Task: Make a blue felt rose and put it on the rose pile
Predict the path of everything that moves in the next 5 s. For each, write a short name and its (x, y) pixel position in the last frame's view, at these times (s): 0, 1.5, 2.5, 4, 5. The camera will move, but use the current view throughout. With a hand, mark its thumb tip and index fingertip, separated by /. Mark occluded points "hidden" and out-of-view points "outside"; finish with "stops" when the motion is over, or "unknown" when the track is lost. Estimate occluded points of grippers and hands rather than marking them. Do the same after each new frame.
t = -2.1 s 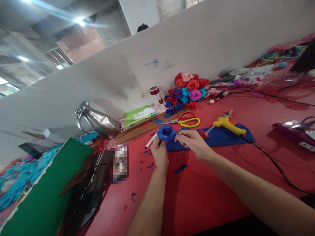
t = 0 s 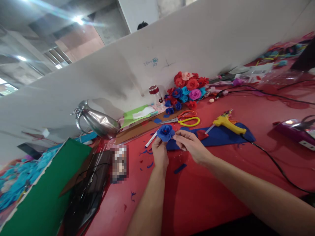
blue felt rose: (166, 132) (173, 137) (173, 138) (163, 131) (171, 136)
left hand: (170, 138)/(168, 136) (177, 140)/(175, 142) (177, 141)/(175, 143) (171, 136)/(168, 138) (173, 140)/(173, 140)
right hand: (173, 137)/(176, 140) (181, 132)/(184, 135) (182, 128)/(186, 134) (173, 142)/(173, 140) (175, 142)/(172, 142)

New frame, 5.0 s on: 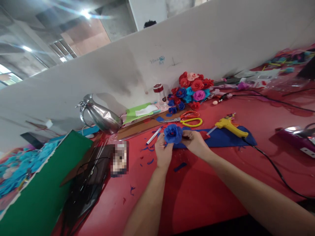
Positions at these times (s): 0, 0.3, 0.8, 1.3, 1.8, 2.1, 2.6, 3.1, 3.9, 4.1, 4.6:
blue felt rose: (173, 134) (177, 138) (165, 131) (159, 126) (163, 127) (166, 129) stops
small blue felt strip: (180, 167) (180, 167) (180, 167) (180, 168) (175, 138) (173, 138) (173, 138) (176, 138) (175, 139) stops
left hand: (175, 139)/(175, 139) (175, 140)/(177, 143) (169, 135)/(168, 136) (163, 132)/(162, 137) (167, 133)/(164, 138) (172, 134)/(169, 138) (175, 135)/(172, 138) (177, 137)/(174, 137) (178, 137)/(173, 139) (178, 137)/(174, 139) (175, 135)/(172, 138)
right hand: (177, 141)/(174, 141) (178, 142)/(178, 144) (178, 140)/(172, 139) (184, 165)/(178, 162) (178, 141)/(178, 141) (176, 137)/(177, 136) (175, 139)/(175, 137) (175, 138)/(178, 137) (175, 138)/(179, 138) (176, 138)/(179, 139) (174, 139)/(176, 138)

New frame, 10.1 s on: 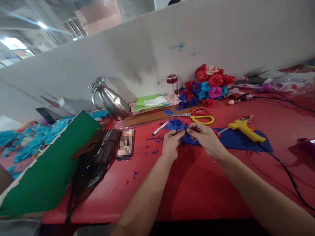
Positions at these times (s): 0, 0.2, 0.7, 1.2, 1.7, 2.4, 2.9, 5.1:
blue felt rose: (176, 125) (176, 125) (174, 124) (174, 124) (177, 122) (184, 126) (188, 122) (181, 126)
small blue felt strip: (186, 132) (186, 132) (185, 132) (185, 134) (185, 159) stops
left hand: (187, 130)/(183, 133) (187, 129)/(183, 135) (186, 128)/(183, 135) (184, 128)/(180, 132) (180, 127)/(181, 129) (188, 133)/(187, 135) (187, 131)/(189, 131) (183, 130)/(182, 133)
right hand: (186, 130)/(188, 130) (185, 129)/(189, 130) (185, 129)/(189, 131) (186, 131)/(188, 130) (182, 133)/(185, 135) (184, 131)/(185, 133) (189, 128)/(188, 132) unknown

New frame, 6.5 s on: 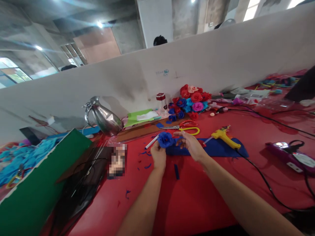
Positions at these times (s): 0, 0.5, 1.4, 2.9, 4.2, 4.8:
blue felt rose: (166, 140) (171, 141) (183, 99) (183, 103) (181, 102) (183, 105)
left hand: (167, 143)/(167, 140) (169, 145)/(171, 141) (169, 143)/(174, 136) stops
right hand: (182, 131)/(175, 135) (173, 140)/(171, 140) (186, 97)/(186, 97) (185, 100)/(185, 101) stops

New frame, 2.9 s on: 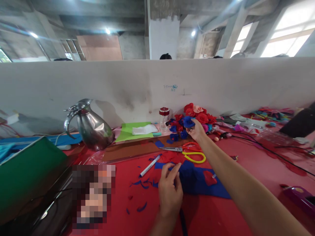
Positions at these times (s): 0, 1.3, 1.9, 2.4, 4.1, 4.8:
blue felt rose: (188, 123) (186, 121) (187, 125) (188, 125) hidden (182, 128)
right hand: (191, 120)/(190, 121) (190, 117)/(188, 118) (189, 119)/(189, 120) (184, 128)/(186, 125) unknown

